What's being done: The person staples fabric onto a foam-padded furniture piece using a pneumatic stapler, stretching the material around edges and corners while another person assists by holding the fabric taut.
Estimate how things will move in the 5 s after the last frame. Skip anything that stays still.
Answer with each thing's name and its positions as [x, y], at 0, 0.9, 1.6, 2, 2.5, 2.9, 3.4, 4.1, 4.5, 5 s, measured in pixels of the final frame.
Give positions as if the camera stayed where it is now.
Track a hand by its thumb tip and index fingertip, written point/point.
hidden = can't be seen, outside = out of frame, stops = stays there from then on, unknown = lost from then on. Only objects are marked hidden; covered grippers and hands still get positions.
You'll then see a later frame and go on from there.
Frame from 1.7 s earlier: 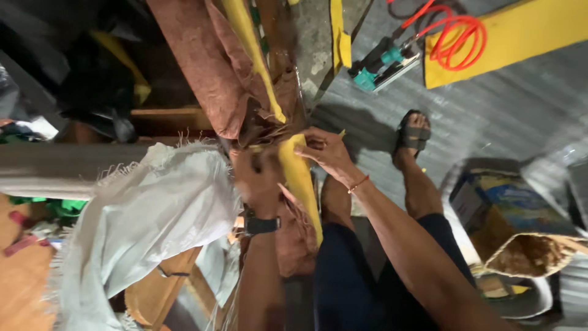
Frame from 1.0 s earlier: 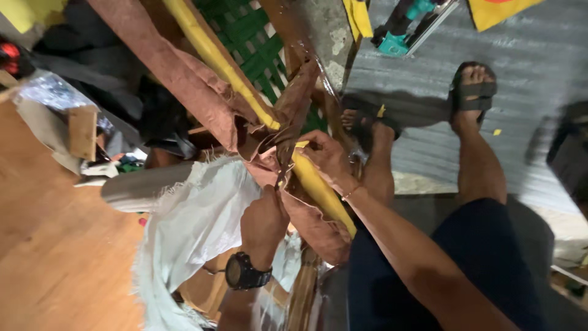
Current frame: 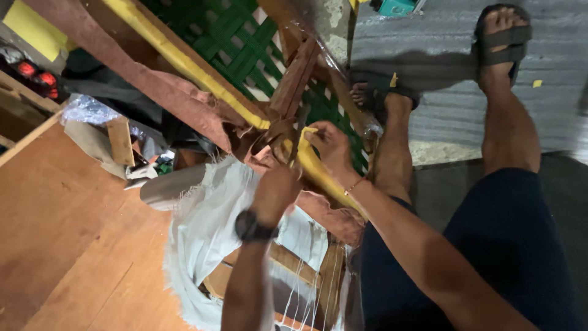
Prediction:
long yellow foam strip: [317, 170] [320, 165] [336, 151] [360, 147] [337, 160] [335, 161] [342, 158] [348, 156] [377, 159] [403, 154]
long-bladed knife: [296, 147] [308, 180] hidden hidden hidden [332, 229] [288, 211] [352, 211] [362, 220] hidden
brown upholstery fabric: [239, 143] [239, 143] [239, 143] [239, 143] [268, 170] [279, 178] [279, 172] stops
left hand: [293, 181]/[289, 184] [312, 193]/[309, 206] [339, 212]/[333, 214] [363, 220]/[352, 215] [348, 208]/[342, 207] [337, 216]/[327, 212] [332, 221]/[327, 219] [360, 233]/[349, 223] [362, 239]/[358, 236] [376, 239]/[371, 233]
right hand: [307, 135]/[309, 130] [324, 165]/[330, 146] [346, 158]/[344, 153] [361, 147]/[362, 144] [350, 206]/[348, 197] [352, 202]/[350, 193] [353, 195]/[352, 190] [354, 194]/[357, 190] [371, 183]/[372, 181] [388, 189]/[391, 181]

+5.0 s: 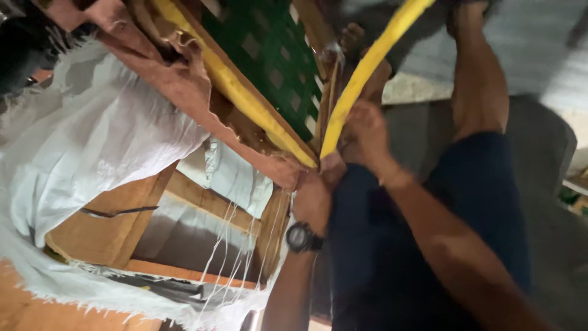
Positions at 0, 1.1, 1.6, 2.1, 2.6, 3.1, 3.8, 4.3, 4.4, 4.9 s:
long yellow foam strip: [364, 72] [371, 86] [446, 73] [330, 46] stops
long-bladed knife: hidden [330, 131] [331, 126] [326, 126] [332, 117] [314, 110] [283, 105] [334, 90] [340, 85] hidden
brown upholstery fabric: [165, 78] [165, 78] [165, 78] [165, 78] [171, 66] [157, 75] [150, 54] [147, 52] [141, 44] [103, 4]
left hand: [320, 185]/[315, 178] [329, 199]/[324, 198] [328, 203]/[320, 191] [318, 172]/[302, 171] [329, 164]/[310, 161] [308, 165]/[290, 162] [264, 154]/[261, 153] [284, 153]/[278, 153] [288, 149]/[285, 149] [300, 142]/[293, 141]
right hand: [339, 123]/[344, 112] [342, 156]/[341, 159] [409, 128]/[398, 121] [335, 176]/[329, 167] [349, 177]/[346, 171] [467, 116]/[462, 108] [242, 90]/[214, 98] [222, 34]/[193, 50] [254, 51]/[229, 64] outside

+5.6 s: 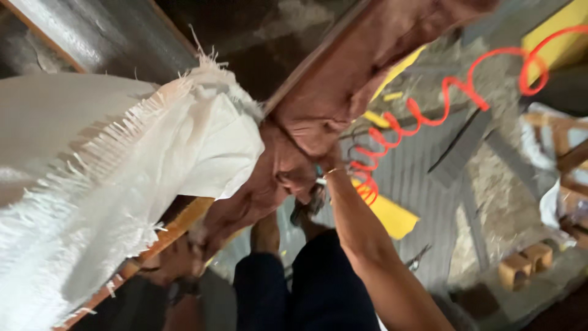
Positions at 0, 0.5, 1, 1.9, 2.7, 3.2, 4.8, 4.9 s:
long-bladed knife: hidden hidden [194, 184] [280, 255] [282, 225] stops
teal pneumatic stapler: [321, 175] [321, 175] [321, 175] [321, 175] [321, 175] [321, 175] [325, 205] [323, 206]
orange coiled air hose: [404, 129] [404, 129] [404, 129] [404, 129] [404, 129] [404, 129] [403, 186] [403, 188]
brown upholstery fabric: [299, 143] [277, 124] [289, 137] [298, 142] [289, 146] [258, 71] outside outside
left hand: [196, 241]/[185, 237] [200, 238]/[190, 230] [227, 265]/[212, 257] [276, 288]/[267, 300] [280, 235]/[282, 228] [286, 161]/[288, 145] [316, 196]/[324, 188] [316, 197]/[323, 188]
right hand: [327, 130]/[325, 130] [352, 170]/[350, 173] [302, 196]/[292, 190] [287, 200]/[264, 194] [284, 202]/[262, 203] [307, 179]/[301, 196] [301, 158]/[306, 156] [289, 170]/[286, 168]

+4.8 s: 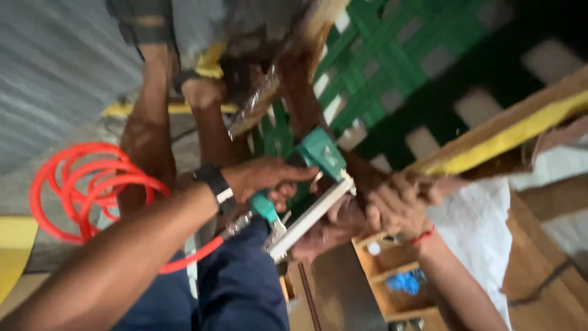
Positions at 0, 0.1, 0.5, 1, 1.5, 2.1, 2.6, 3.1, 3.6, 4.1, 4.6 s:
teal pneumatic stapler: [308, 184] [308, 177] [307, 187] [315, 171] outside outside outside outside outside outside outside
orange coiled air hose: [92, 193] [96, 197] [98, 190] [107, 164] outside outside outside outside outside outside outside
brown upholstery fabric: [354, 207] [353, 208] [354, 208] [358, 206] [445, 181] [551, 122] [559, 100] [562, 91] outside outside outside
left hand: [316, 170]/[313, 191] [314, 167]/[311, 187] [319, 177]/[313, 195] [323, 154]/[316, 161] outside outside outside outside/[495, 2] outside outside outside
right hand: [369, 226]/[358, 222] [374, 202]/[370, 191] [371, 199]/[365, 182] [372, 197]/[367, 180] [365, 205]/[364, 184] [451, 200]/[455, 188] outside outside outside outside outside

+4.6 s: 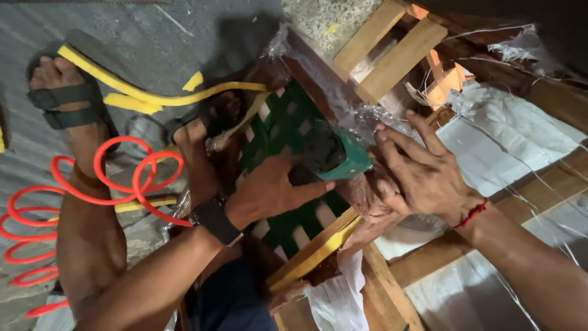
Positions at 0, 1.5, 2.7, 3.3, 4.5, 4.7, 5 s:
teal pneumatic stapler: [331, 158] [316, 185] outside outside outside outside outside
orange coiled air hose: [83, 184] [121, 200] outside outside outside outside outside
brown upholstery fabric: [372, 202] [373, 213] [309, 294] [254, 271] [263, 327] [269, 301] [279, 286]
left hand: [328, 189]/[322, 160] [325, 174]/[327, 199] outside outside outside outside outside
right hand: [382, 176]/[379, 140] [373, 198]/[362, 158] [321, 318]/[333, 302] [223, 327]/[244, 321] outside/[222, 319] [238, 321]/[233, 305] [246, 284]/[241, 281]

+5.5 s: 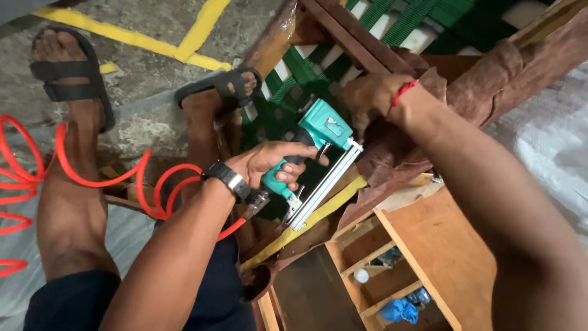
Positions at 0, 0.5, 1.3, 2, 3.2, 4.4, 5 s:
teal pneumatic stapler: [314, 152] [315, 155] [113, 117] [151, 247] [168, 238] [191, 284] [224, 263]
orange coiled air hose: [83, 175] [97, 173] outside outside [28, 325] outside [62, 317]
brown upholstery fabric: [423, 124] [433, 122] [386, 172] [361, 208] [360, 209] [371, 193] [391, 169]
left hand: [313, 150]/[321, 164] [314, 149]/[320, 165] [128, 130]/[136, 135] [159, 256]/[146, 263] [171, 250]/[177, 248] [195, 301]/[197, 303] [227, 279]/[222, 280]
right hand: [339, 113]/[330, 107] [438, 141]/[450, 128] [327, 226]/[348, 208] [255, 288]/[250, 282] [255, 272]/[247, 265] [259, 223]/[250, 222] [269, 211]/[263, 207]

